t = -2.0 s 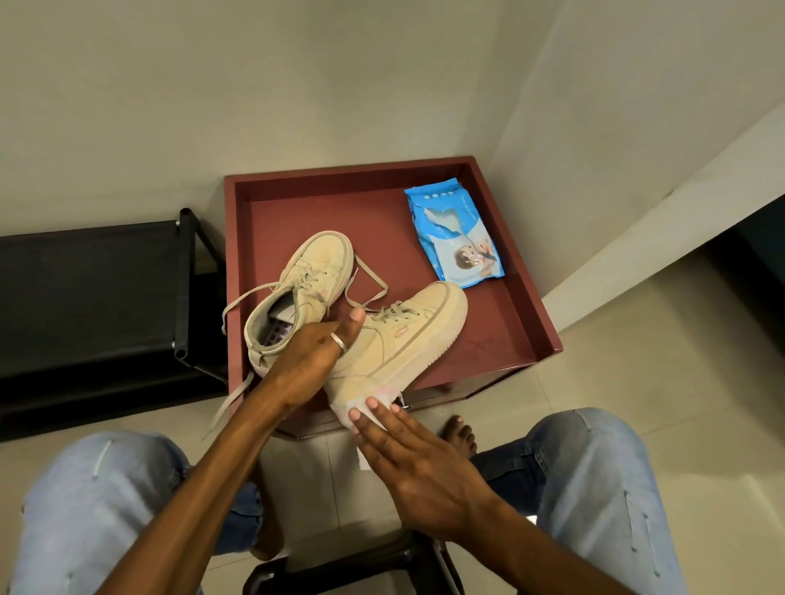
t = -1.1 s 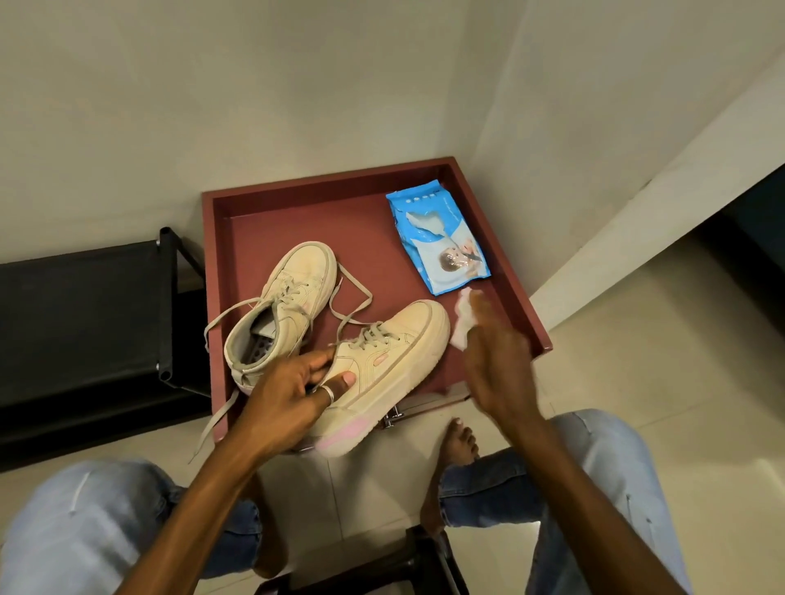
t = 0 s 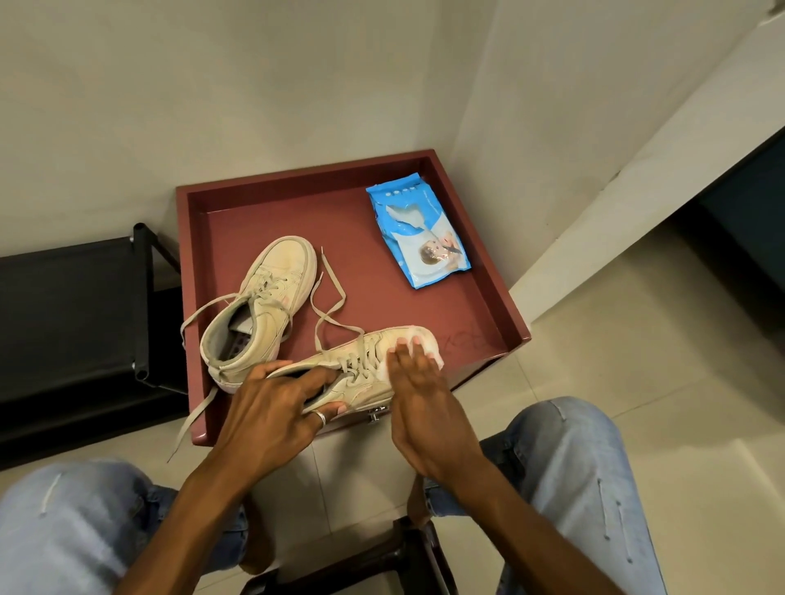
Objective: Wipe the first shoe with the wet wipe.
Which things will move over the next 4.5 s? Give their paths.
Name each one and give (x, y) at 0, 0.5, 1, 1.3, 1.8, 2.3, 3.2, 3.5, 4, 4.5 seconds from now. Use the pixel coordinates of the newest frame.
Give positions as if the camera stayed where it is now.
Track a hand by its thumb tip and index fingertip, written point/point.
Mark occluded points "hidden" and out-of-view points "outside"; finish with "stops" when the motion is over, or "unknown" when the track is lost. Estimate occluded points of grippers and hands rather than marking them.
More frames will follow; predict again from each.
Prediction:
beige lace-up sneaker: (361, 371) (358, 372) (358, 374) (359, 370) (358, 369) (359, 369) (360, 370) (357, 363) (374, 343) (372, 345)
white wet wipe: (415, 352) (400, 366) (412, 340) (421, 369) (411, 334) (429, 332) (407, 388) (375, 399) (407, 354) (380, 357)
left hand: (339, 408)/(333, 379) (337, 405)/(334, 378) (336, 408)/(334, 379) (337, 407)/(334, 376) (337, 404)/(334, 374) (340, 404)/(336, 372) (342, 399)/(336, 372) (341, 407)/(337, 369) (392, 369)/(386, 353) (373, 354)/(352, 300)
right hand: (399, 392)/(392, 349) (396, 401)/(386, 359) (410, 382)/(391, 347) (427, 403)/(401, 368) (400, 373)/(388, 338) (426, 367)/(412, 331) (402, 397)/(417, 366) (398, 392)/(379, 387) (413, 362)/(403, 346) (406, 341)/(383, 326)

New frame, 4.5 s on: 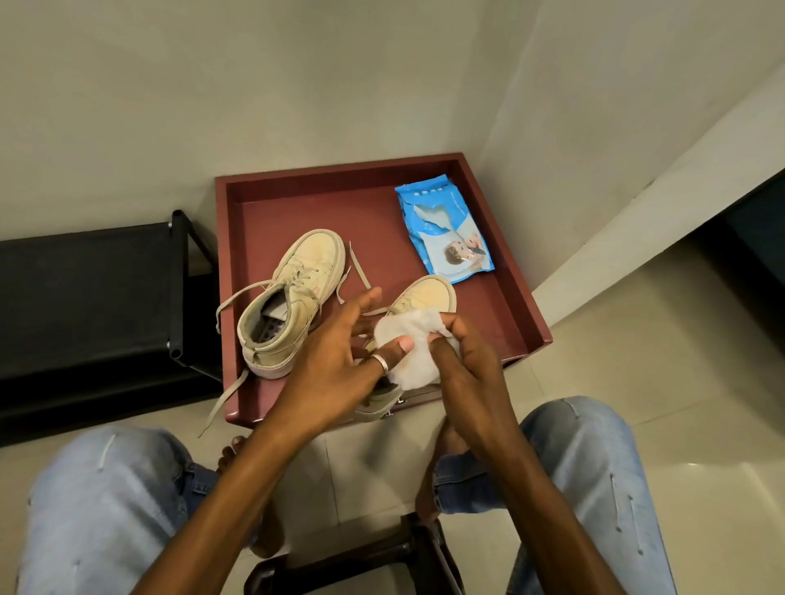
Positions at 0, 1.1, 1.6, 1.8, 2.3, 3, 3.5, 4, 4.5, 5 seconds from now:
beige lace-up sneaker: (405, 334) (376, 324) (382, 321) (383, 322) (392, 326) (387, 326) (387, 326) (401, 328) (418, 352) (419, 346)
white wet wipe: (412, 346) (400, 430) (400, 428) (398, 423) (398, 421) (394, 399) (448, 329) (432, 340) (471, 327) (441, 257)
left hand: (406, 342)/(387, 291) (390, 413)/(417, 373) (378, 420)/(411, 380) (372, 416)/(411, 369) (367, 415)/(412, 367) (388, 395)/(388, 320) (359, 343)/(375, 293) (361, 286)/(419, 268) (351, 347)/(394, 293) (395, 400)/(347, 335)
right hand: (438, 332)/(418, 316) (412, 340)/(408, 315) (340, 313)/(338, 298) (345, 311)/(342, 298) (477, 259)/(484, 258) (414, 351)/(396, 336) (450, 340)/(438, 318) (436, 355)/(424, 325) (475, 335)/(463, 321) (448, 255)/(442, 256)

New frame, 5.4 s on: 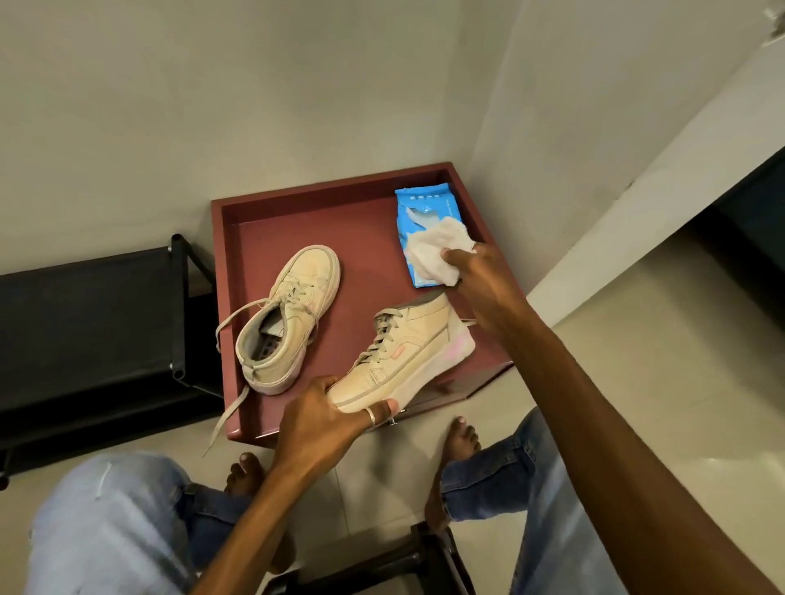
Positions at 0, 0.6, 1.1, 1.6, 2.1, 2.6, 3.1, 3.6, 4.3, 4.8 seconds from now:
beige lace-up sneaker: (402, 353) (396, 352) (394, 349) (392, 345) (394, 347) (395, 349) (398, 351) (390, 349) stops
white wet wipe: (438, 250) (411, 355) (408, 362) (393, 384) (409, 380) (458, 306) (455, 313) (441, 324) (418, 317) (445, 293)
left hand: (394, 407)/(349, 380) (389, 418)/(362, 370) (381, 411)/(360, 378) (375, 407)/(363, 382) (378, 407)/(364, 379) (382, 412)/(364, 380) (382, 412)/(365, 377) (378, 410)/(366, 378) (378, 414)/(365, 376) (385, 417)/(366, 375)
right hand: (446, 258)/(434, 252) (420, 391)/(415, 334) (418, 393)/(413, 339) (409, 418)/(396, 364) (423, 414)/(416, 360) (469, 315)/(461, 335) (464, 328)/(459, 331) (429, 351)/(430, 313) (421, 345)/(411, 314) (451, 304)/(438, 315)

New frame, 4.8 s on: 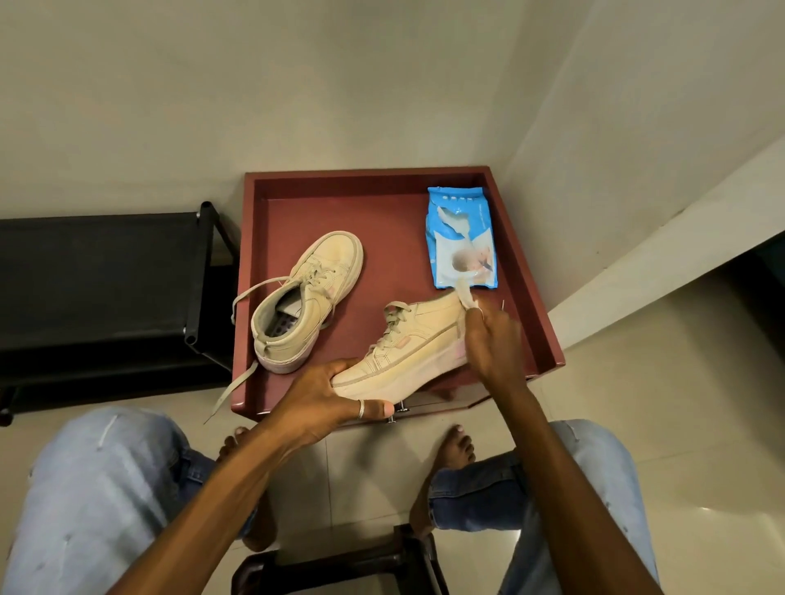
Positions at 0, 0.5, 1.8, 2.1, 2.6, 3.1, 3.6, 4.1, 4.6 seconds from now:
white wet wipe: (467, 298) (452, 306) (437, 308) (429, 324) (432, 325) (410, 356) (399, 360) (379, 373) (382, 376)
left hand: (390, 413)/(376, 368) (387, 415)/(378, 369) (387, 411)/(378, 371) (389, 412)/(377, 370) (389, 411)/(378, 369) (383, 423)/(366, 352) (361, 404)/(355, 356) (354, 404)/(359, 357) (357, 400)/(363, 353)
right hand: (472, 310)/(457, 319) (457, 327)/(458, 305) (440, 335)/(430, 305) (420, 350)/(404, 324) (424, 357)/(413, 325) (408, 391)/(403, 341) (401, 401)/(397, 344) (380, 413)/(379, 355) (379, 416)/(376, 359)

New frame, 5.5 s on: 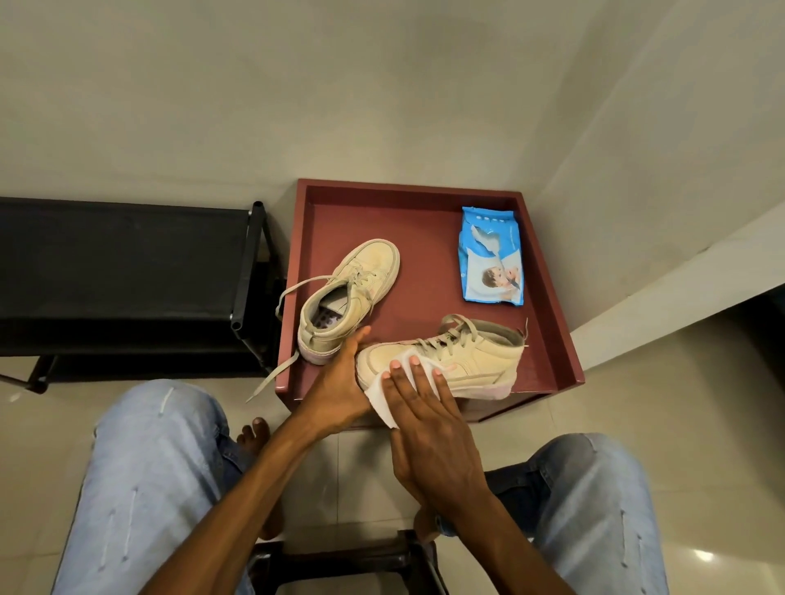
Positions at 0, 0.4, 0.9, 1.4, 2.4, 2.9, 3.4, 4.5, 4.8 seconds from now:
white wet wipe: (400, 385) (382, 368) (386, 344) (379, 355) (404, 367) (396, 402) (436, 337) (451, 373) (482, 365)
left hand: (399, 396)/(372, 328) (396, 389)/(362, 320) (403, 416)/(355, 317) (402, 404)/(357, 316) (402, 407)/(372, 331) (406, 410)/(385, 343) (406, 411)/(389, 346) (403, 407)/(381, 344) (401, 404)/(379, 344)
right hand: (396, 424)/(389, 375) (375, 405)/(365, 367) (396, 347)/(397, 347) (375, 384)/(367, 373) (400, 400)/(401, 368) (406, 421)/(388, 396) (426, 362)/(434, 353) (443, 407)/(446, 363) (471, 402)/(478, 354)

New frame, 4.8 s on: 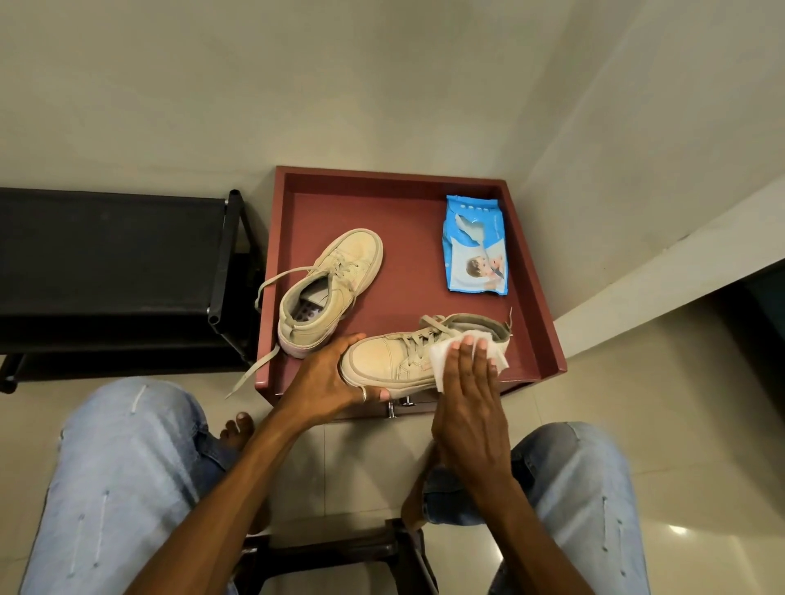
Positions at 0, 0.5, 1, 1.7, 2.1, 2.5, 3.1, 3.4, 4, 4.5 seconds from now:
beige lace-up sneaker: (423, 358) (424, 359) (424, 365) (425, 364) (425, 356) (427, 350) (430, 326) (432, 298) (438, 290) (438, 290)
white wet wipe: (466, 356) (511, 330) (430, 335) (443, 329) (471, 328) (472, 347) (464, 341) (461, 305) (451, 283) (412, 341)
left hand: (385, 397)/(362, 336) (386, 399)/(364, 338) (385, 402)/(364, 339) (385, 403)/(365, 338) (380, 387)/(360, 321) (379, 343)/(369, 320) (442, 348)/(419, 318) (439, 311)/(416, 285) (386, 302)/(382, 286) (329, 335)/(309, 312)
right hand: (455, 393)/(462, 345) (519, 336)/(500, 331) (442, 323)/(427, 335) (463, 321)/(443, 331) (490, 331)/(476, 333) (475, 364)/(478, 361) (454, 349)/(462, 333) (455, 318)/(465, 315) (449, 301)/(454, 275) (433, 322)/(422, 311)

